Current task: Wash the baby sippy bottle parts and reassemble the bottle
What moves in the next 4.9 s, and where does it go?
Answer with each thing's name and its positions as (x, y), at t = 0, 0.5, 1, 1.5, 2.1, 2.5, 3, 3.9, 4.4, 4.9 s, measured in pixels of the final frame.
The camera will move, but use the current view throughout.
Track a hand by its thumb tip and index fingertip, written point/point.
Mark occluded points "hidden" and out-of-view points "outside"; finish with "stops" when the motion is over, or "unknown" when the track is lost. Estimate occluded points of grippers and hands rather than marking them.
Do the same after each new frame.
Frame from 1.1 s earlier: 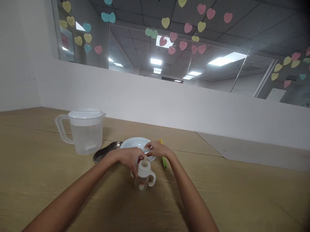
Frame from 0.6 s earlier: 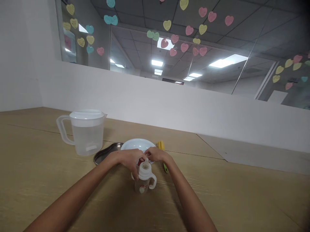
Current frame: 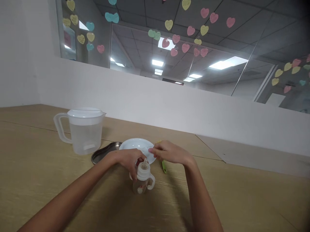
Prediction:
white bottle collar with clear nipple: (144, 169) (143, 171) (144, 171) (144, 171) (146, 167) (149, 156) (157, 136) (168, 130) (167, 131) hidden
left hand: (134, 184)/(144, 172) (134, 182)/(139, 172) (135, 184)/(140, 173) (134, 184)/(140, 169) (134, 183)/(141, 173) (138, 179)/(149, 164) (153, 146)/(153, 150) (136, 144)/(134, 147) (136, 148)/(133, 149) (131, 149)/(130, 151)
right hand: (149, 149)/(156, 159) (142, 177)/(142, 167) (143, 168)/(148, 165) (150, 163)/(144, 167) (153, 157)/(146, 164) (154, 152)/(150, 150) (162, 133)/(162, 131) (174, 125)/(175, 126) (172, 125)/(173, 126) unknown

